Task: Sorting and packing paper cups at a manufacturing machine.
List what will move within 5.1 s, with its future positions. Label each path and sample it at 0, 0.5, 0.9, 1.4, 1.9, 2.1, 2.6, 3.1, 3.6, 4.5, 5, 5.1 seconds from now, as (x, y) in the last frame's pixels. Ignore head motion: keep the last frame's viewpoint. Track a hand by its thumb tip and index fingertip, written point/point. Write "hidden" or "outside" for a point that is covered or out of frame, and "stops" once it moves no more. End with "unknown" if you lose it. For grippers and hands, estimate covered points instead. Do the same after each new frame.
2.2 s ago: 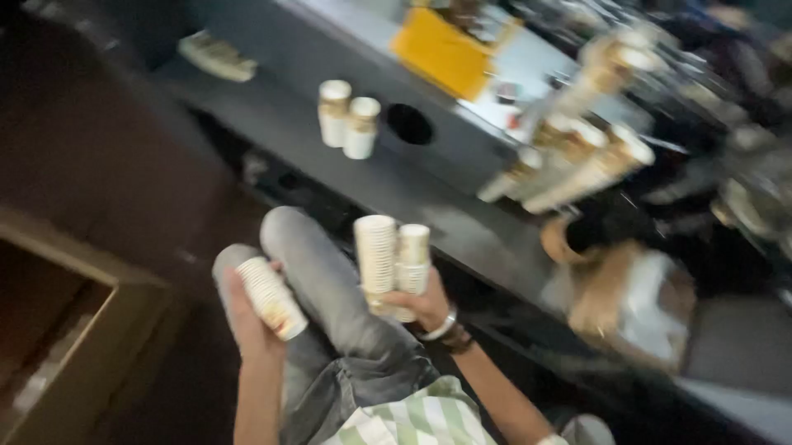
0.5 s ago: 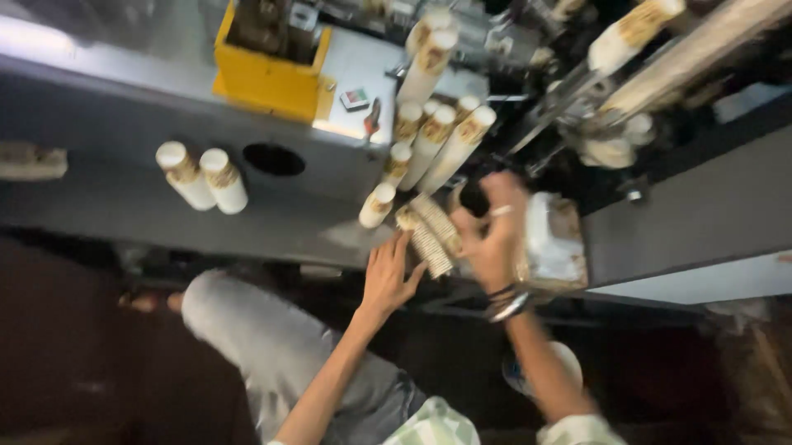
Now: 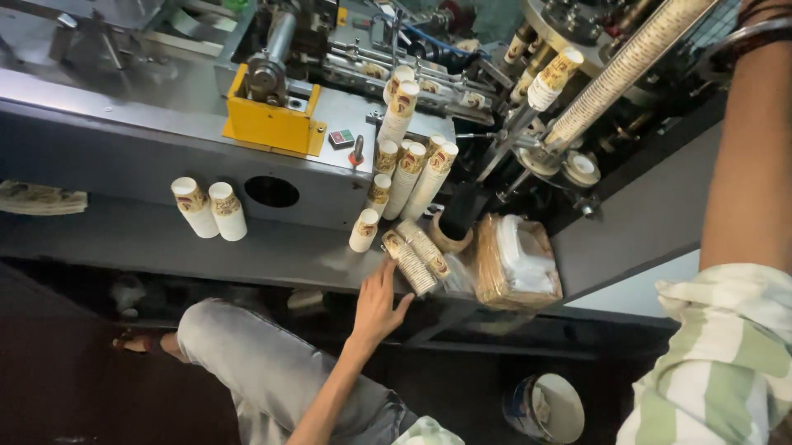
short stack of paper cups: (194, 206) (194, 206) (194, 206) (241, 209) (221, 207) stops
short stack of paper cups: (228, 211) (228, 211) (228, 211) (269, 215) (249, 208) stops
long stack of printed paper cups: hidden hidden (412, 258) (381, 272) (306, 287) (273, 302) (326, 276) (352, 177) (344, 160) (392, 189) (375, 178) (378, 187)
left hand: (409, 294)/(392, 259) (409, 302)/(382, 261) (240, 235)/(165, 219) (277, 236)/(218, 206) (310, 287)/(290, 208) (252, 281)/(244, 242) (280, 316)/(269, 295) (331, 253)/(311, 237) (317, 227)/(288, 217) (338, 246)/(317, 229) (338, 236)/(311, 222) (339, 234)/(311, 224)

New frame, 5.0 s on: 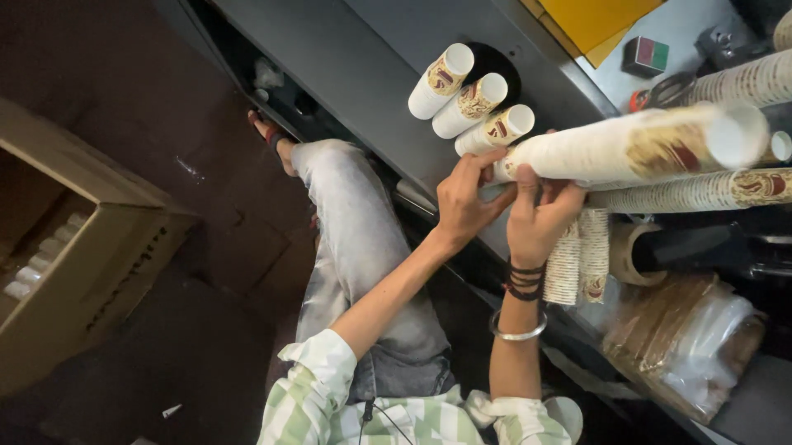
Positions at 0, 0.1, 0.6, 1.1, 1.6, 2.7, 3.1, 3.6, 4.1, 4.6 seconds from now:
long stack of printed paper cups: (631, 147) (626, 164) (664, 212) (551, 175) (567, 157) (652, 218) (579, 224) (614, 163) (551, 153) (599, 173)
short stack of paper cups: hidden hidden (513, 160) (499, 129) stops
short stack of paper cups: hidden hidden hidden hidden hidden (519, 163) (467, 162) (426, 108) (431, 112) (431, 112)
left hand: (515, 182)/(501, 148) (518, 181)/(500, 150) (510, 181)/(483, 150) (487, 181)/(475, 151) (520, 184)/(502, 151) (520, 185)/(494, 150) (475, 180)/(454, 152) (416, 152)/(391, 133) (513, 196)/(506, 158) (518, 185)/(500, 153)
right hand: (520, 166)/(556, 147) (525, 163)/(569, 140) (569, 205)/(626, 195) (521, 189)/(573, 170) (530, 165)/(588, 142) (586, 202)/(663, 203) (541, 214)/(588, 209) (586, 180)/(640, 173) (510, 175)/(539, 166) (543, 167)/(605, 146)

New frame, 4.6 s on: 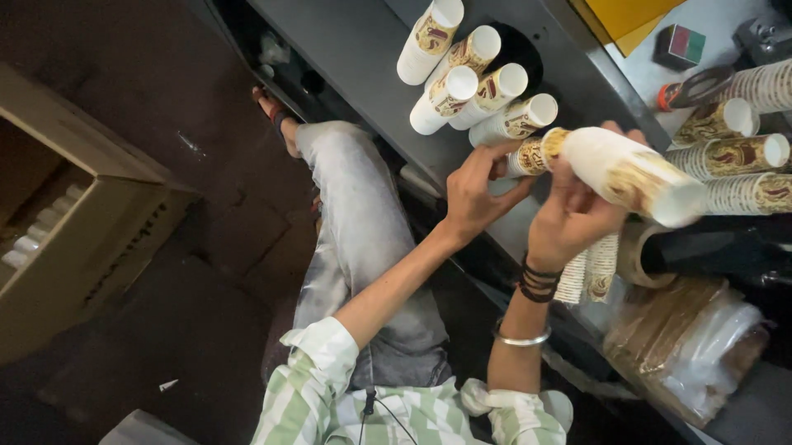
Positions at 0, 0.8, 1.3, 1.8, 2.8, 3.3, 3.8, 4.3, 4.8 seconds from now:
plastic-wrapped stack of paper cups: (570, 274) (570, 274) (570, 274) (570, 274) (570, 274) (570, 274) (572, 252) (438, 274) (416, 269)
long stack of printed paper cups: (619, 171) (590, 175) (684, 232) (547, 173) stops
short stack of paper cups: (526, 157) (527, 153) (530, 154) (484, 160) (482, 173) (479, 157) (452, 126) stops
left hand: (531, 178)/(514, 143) (530, 173)/(512, 139) (519, 178)/(496, 145) (477, 183)/(457, 146) (476, 195)/(461, 147) (472, 184)/(458, 149) (454, 168)/(433, 141) (445, 311)/(449, 250) (441, 292)/(418, 221)
right hand: (561, 161)/(628, 142) (555, 162)/(635, 149) (608, 198)/(693, 198) (522, 183)/(586, 180) (478, 200)/(519, 191) (472, 177)/(506, 160) (548, 268)/(594, 257) (435, 286)/(469, 229) (400, 291)/(418, 257)

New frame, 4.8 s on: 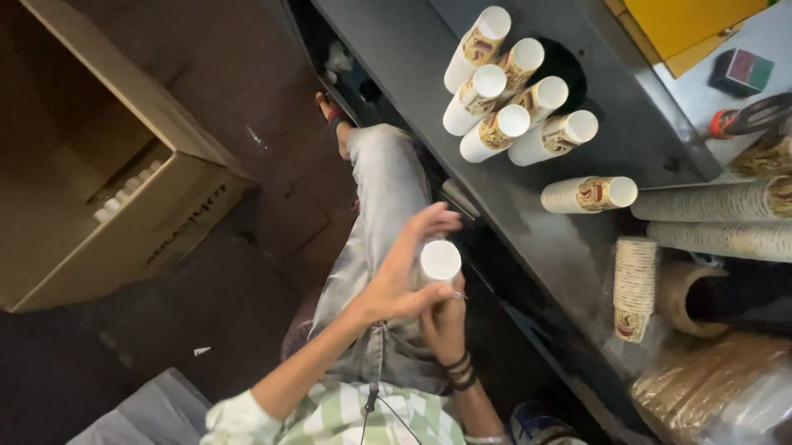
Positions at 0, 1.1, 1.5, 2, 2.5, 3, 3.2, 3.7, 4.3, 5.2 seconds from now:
plastic-wrapped stack of paper cups: (439, 266) (437, 289) (435, 298) (428, 285) (427, 281) (423, 277) (414, 289) (412, 287) (392, 325) outside
few nested printed paper cups: hidden hidden hidden (549, 267) (678, 254) hidden hidden hidden hidden hidden
left hand: (459, 289)/(445, 216) (437, 313)/(449, 257) (427, 324)/(439, 277) (428, 307)/(438, 265) (429, 298)/(436, 256) (424, 290)/(427, 249) (429, 278)/(435, 257) (415, 258)/(426, 238) (399, 275)/(401, 263) outside
right hand: (423, 290)/(445, 259) (472, 268)/(469, 255) (472, 272)/(471, 264) (539, 275)/(571, 241) (652, 253)/(692, 236) (500, 260)/(539, 245) (419, 301)/(426, 284) (448, 253)/(446, 244) (400, 290)/(400, 267) (436, 251)/(427, 230)

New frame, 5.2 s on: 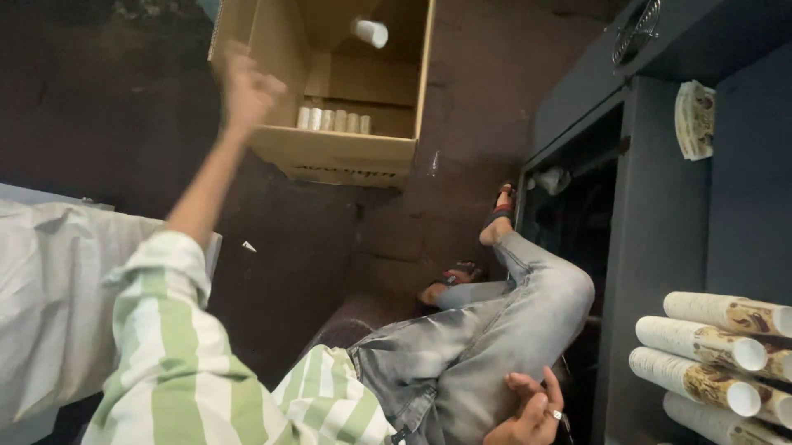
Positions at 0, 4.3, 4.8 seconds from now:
right hand: (550, 396)/(550, 370) outside outside

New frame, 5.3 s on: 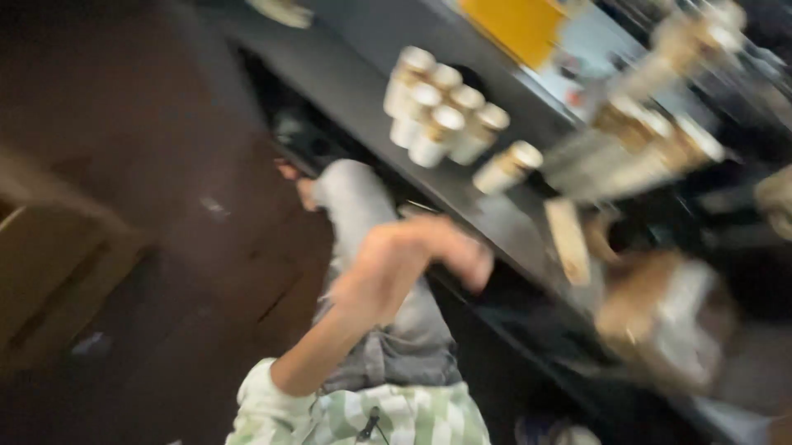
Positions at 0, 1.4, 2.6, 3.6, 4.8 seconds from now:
long stack of printed paper cups: hidden (605, 136) (584, 130) (556, 143) (594, 122)
left hand: (373, 241)/(458, 276) (510, 187)/(496, 147) (505, 169)/(482, 141) (502, 168)/(483, 142) (500, 169)/(478, 147)
right hand: (617, 239)/(654, 193) (503, 163)/(529, 145) (542, 141)/(593, 115) (509, 144)/(557, 120) (539, 138)/(582, 109)

